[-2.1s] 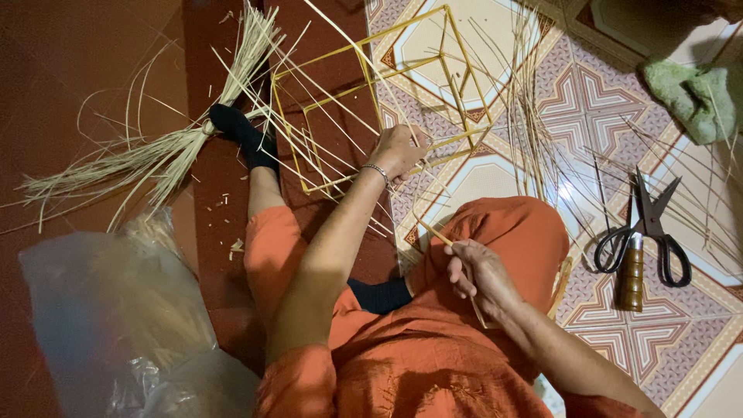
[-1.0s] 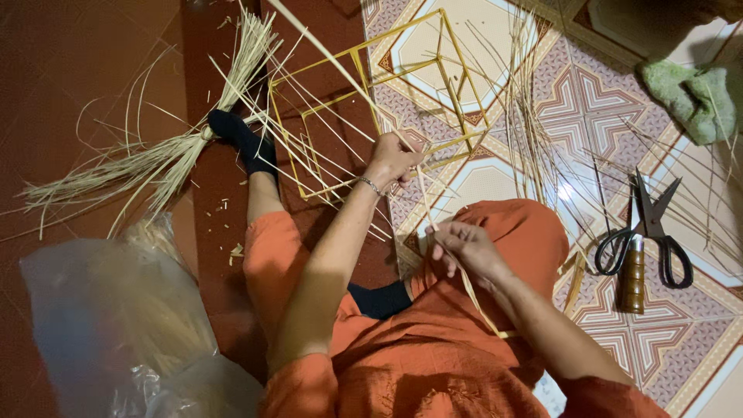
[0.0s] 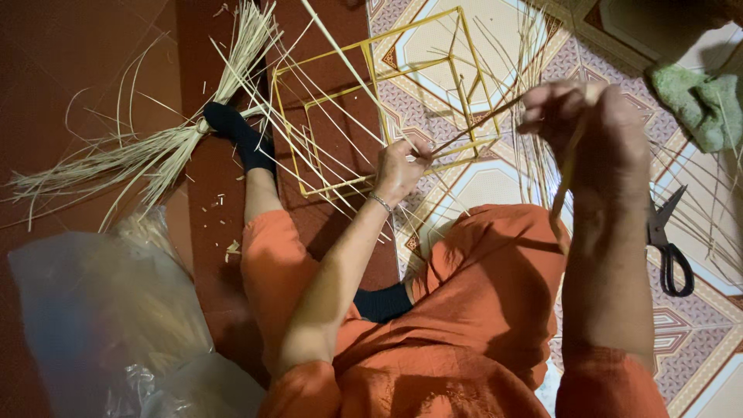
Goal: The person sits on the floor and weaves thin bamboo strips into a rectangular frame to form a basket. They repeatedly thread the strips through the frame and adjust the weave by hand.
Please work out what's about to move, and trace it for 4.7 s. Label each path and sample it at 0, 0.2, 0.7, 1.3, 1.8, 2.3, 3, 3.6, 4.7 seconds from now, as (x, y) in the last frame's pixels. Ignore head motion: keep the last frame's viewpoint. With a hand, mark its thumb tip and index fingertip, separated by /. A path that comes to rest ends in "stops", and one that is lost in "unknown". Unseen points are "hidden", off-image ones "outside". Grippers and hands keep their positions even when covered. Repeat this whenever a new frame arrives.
flat tan binding strip: (569, 104) (578, 52) (441, 107) (457, 183) (491, 162) (492, 162) (476, 71) (427, 69) (441, 82)
thin pale bamboo strip: (348, 65) (329, 82) (369, 55) (389, 62) (403, 59) (401, 56) (392, 62) (469, 43) (408, 58)
left hand: (429, 159)/(429, 155) (429, 162)/(433, 155) (427, 166)/(426, 165) (431, 170)/(433, 150) (433, 161)/(432, 152) (444, 162)/(425, 154) (434, 162)/(427, 141) (425, 166)/(436, 164) (440, 159)/(435, 156)
right hand: (618, 94)/(569, 120) (632, 48)/(570, 69) (431, 34)/(455, 63) (454, 185)/(452, 181) (461, 215)/(466, 215) (540, 177)/(521, 197) (535, 28)/(519, 36) (439, 42)/(448, 45) (438, 185)/(443, 178)

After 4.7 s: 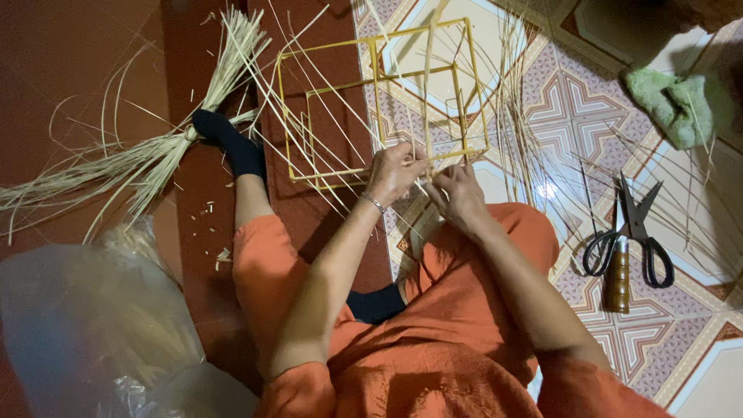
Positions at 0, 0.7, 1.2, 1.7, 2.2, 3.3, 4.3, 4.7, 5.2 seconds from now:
yellow rectangular basket frame: (381, 104) (380, 104) (382, 104) (386, 104) (385, 105) (383, 103) (382, 104) (353, 125) (352, 123)
flat tan binding strip: (427, 87) (472, 206) (479, 110) (422, 78) (420, 98) (461, 201) (424, 101) (407, 115) (429, 197)
thin pale bamboo strip: (395, 64) (393, 63) (392, 57) (461, 55) (387, 59) (374, 71) (330, 61) (303, 104) (306, 104)
left hand: (429, 161)/(424, 159) (426, 162)/(428, 158) (426, 168)/(423, 154) (418, 169)/(427, 166) (427, 164)/(432, 160) (426, 155)/(429, 149) (424, 164)/(427, 164) (415, 171)/(412, 177) (408, 176)/(415, 154)
right hand: (427, 187)/(432, 180) (463, 251)/(458, 250) (491, 37)/(481, 54) (421, 55)/(439, 57) (435, 179)/(444, 166) (448, 245)/(451, 246) (473, 116)/(468, 137) (432, 181)/(433, 164) (437, 232)/(438, 228)

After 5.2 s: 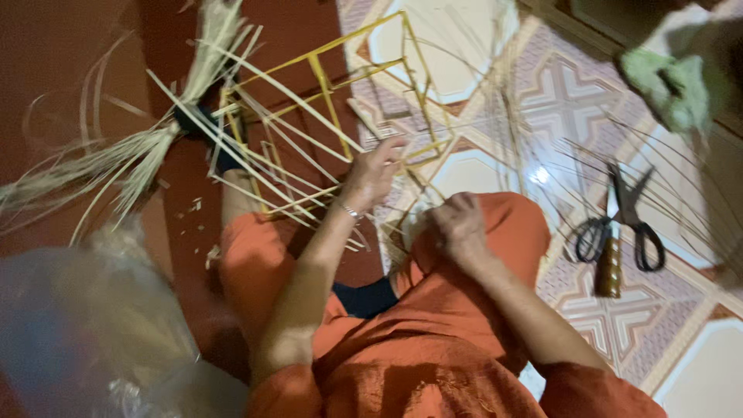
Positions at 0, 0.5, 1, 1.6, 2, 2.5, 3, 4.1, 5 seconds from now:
flat tan binding strip: (420, 188) (437, 197) (435, 193) (435, 193) (435, 193) (407, 159) (434, 180) (464, 109) (395, 92)
thin pale bamboo strip: hidden hidden hidden (518, 82) (333, 69) (273, 90) (335, 64) (365, 90) (347, 75)
left hand: (398, 166)/(405, 144) (389, 164)/(397, 148) (388, 167)/(395, 155) (384, 159)/(390, 139) (409, 129)/(413, 129) (312, 115)/(323, 111) (377, 121)/(379, 134) (394, 164)/(390, 148) (400, 161)/(404, 151)
right hand: (429, 223)/(431, 219) (490, 161)/(493, 156) (502, 151)/(511, 154) (528, 139)/(529, 134) (444, 165)/(443, 159) (422, 178)/(429, 164) (421, 232)/(426, 219) (460, 83)/(444, 100) (423, 132)/(451, 141)

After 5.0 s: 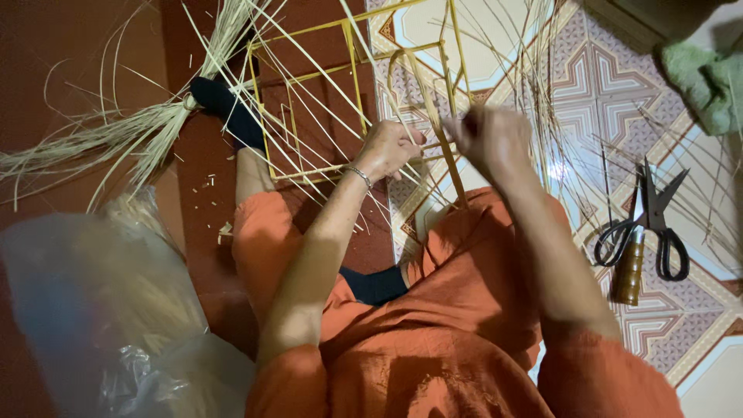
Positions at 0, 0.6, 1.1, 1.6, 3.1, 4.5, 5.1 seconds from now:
flat tan binding strip: (418, 75) (452, 64) (445, 49) (421, 65) (440, 142) (443, 122) (459, 166)
thin pale bamboo strip: (369, 56) (366, 58) (355, 55) (344, 52) (403, 53) (375, 50) (384, 50)
left hand: (418, 149)/(422, 138) (413, 151)/(420, 141) (416, 147)/(414, 149) (413, 148)/(415, 142) (416, 164)/(427, 146) (424, 151)/(431, 146) (423, 150)/(425, 131)
right hand: (444, 120)/(472, 130) (436, 142)/(439, 151) (421, 172)/(431, 163) (422, 178)/(425, 175) (450, 145)/(456, 153) (459, 62)/(467, 77) (478, 172)/(471, 185)

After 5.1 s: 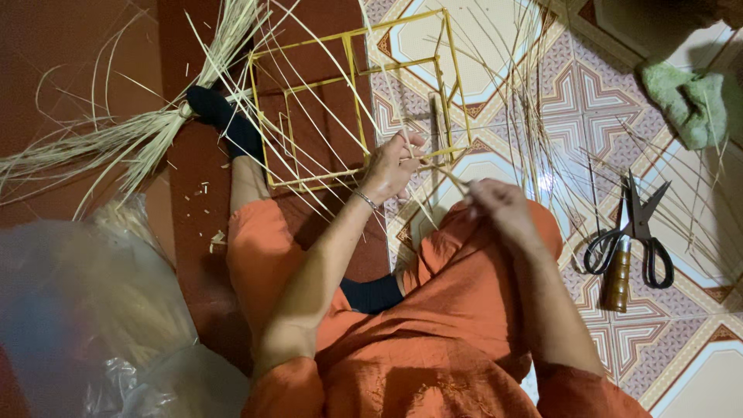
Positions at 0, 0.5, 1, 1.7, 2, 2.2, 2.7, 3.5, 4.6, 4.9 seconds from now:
flat tan binding strip: (453, 176) (466, 119) (428, 83) (432, 178) (437, 188) (437, 187) (436, 185) (441, 193) (444, 180) (458, 188)
thin pale bamboo strip: (381, 64) hidden hidden (370, 69) (365, 65) (356, 53) (352, 47) (344, 47) (348, 53) (346, 55)
thin pale bamboo strip: hidden hidden hidden hidden hidden hidden (525, 96) (460, 146) (398, 70) (400, 78)
left hand: (418, 160)/(420, 142) (417, 167)/(430, 144) (417, 164)/(421, 153) (410, 165)/(424, 153) (411, 162)/(432, 153) (409, 163)/(427, 154) (412, 160)/(426, 152) (457, 135)/(464, 134) (415, 112)/(424, 110) (418, 142)/(422, 140)
right hand: (471, 182)/(464, 195) (466, 51)/(445, 70) (458, 119)/(460, 145) (439, 194)/(431, 186) (493, 161)/(497, 159) (502, 166)/(513, 162) (507, 159)/(520, 159) (474, 164)/(464, 165) (459, 188)/(459, 199) (486, 164)/(472, 172)

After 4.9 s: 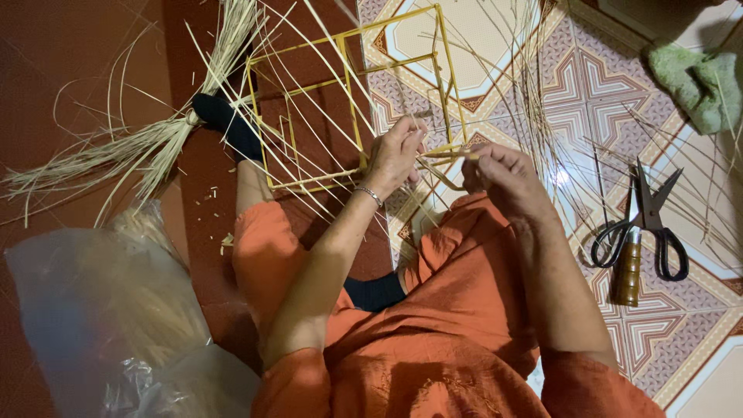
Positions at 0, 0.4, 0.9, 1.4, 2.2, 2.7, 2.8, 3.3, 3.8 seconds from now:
flat tan binding strip: (455, 183) (469, 98) (400, 106) (401, 101) (436, 169) (471, 167) (499, 126) (394, 61) (446, 160)
thin pale bamboo strip: (342, 56) (344, 57) (348, 70) (348, 71) (334, 55) stops
thin pale bamboo strip: (397, 75) (317, 48) (316, 66) (335, 51) (279, 57) (310, 45) (292, 52) (297, 133) (320, 50)
left hand: (418, 139)/(422, 136) (418, 158)/(419, 129) (421, 155)/(412, 134) (429, 149)/(430, 149) (428, 145)/(429, 137) (429, 158)/(425, 137) (432, 156)/(424, 141) (430, 161)/(439, 159) (440, 161)/(433, 139)
right hand: (484, 159)/(470, 167) (479, 64)/(452, 79) (440, 75)/(438, 99) (438, 171)/(441, 167) (448, 168)/(446, 174) (504, 117)/(491, 134) (504, 90)/(484, 105) (453, 51)/(443, 81) (461, 165)/(458, 174)

